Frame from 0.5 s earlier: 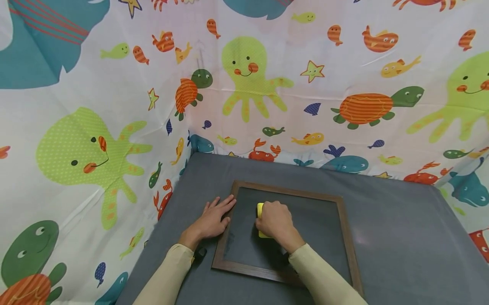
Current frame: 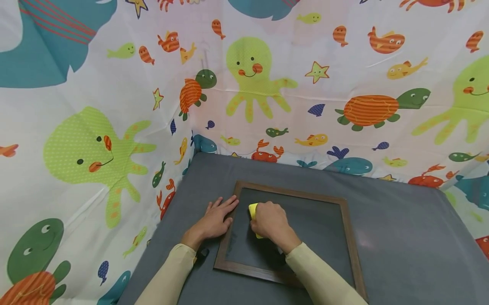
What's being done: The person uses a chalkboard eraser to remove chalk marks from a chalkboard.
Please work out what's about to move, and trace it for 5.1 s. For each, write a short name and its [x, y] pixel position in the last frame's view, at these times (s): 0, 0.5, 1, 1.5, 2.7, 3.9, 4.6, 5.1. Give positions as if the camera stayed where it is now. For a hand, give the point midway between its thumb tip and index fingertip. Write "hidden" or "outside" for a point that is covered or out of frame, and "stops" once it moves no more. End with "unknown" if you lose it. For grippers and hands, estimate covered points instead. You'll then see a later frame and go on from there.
yellow chalkboard eraser: [257, 219] [255, 218] [250, 219] [248, 222] [251, 242] [276, 205] [352, 202] [375, 233]
right hand: [258, 221] [257, 222] [257, 223] [254, 224] [253, 239] [277, 205] [349, 198] [373, 226]

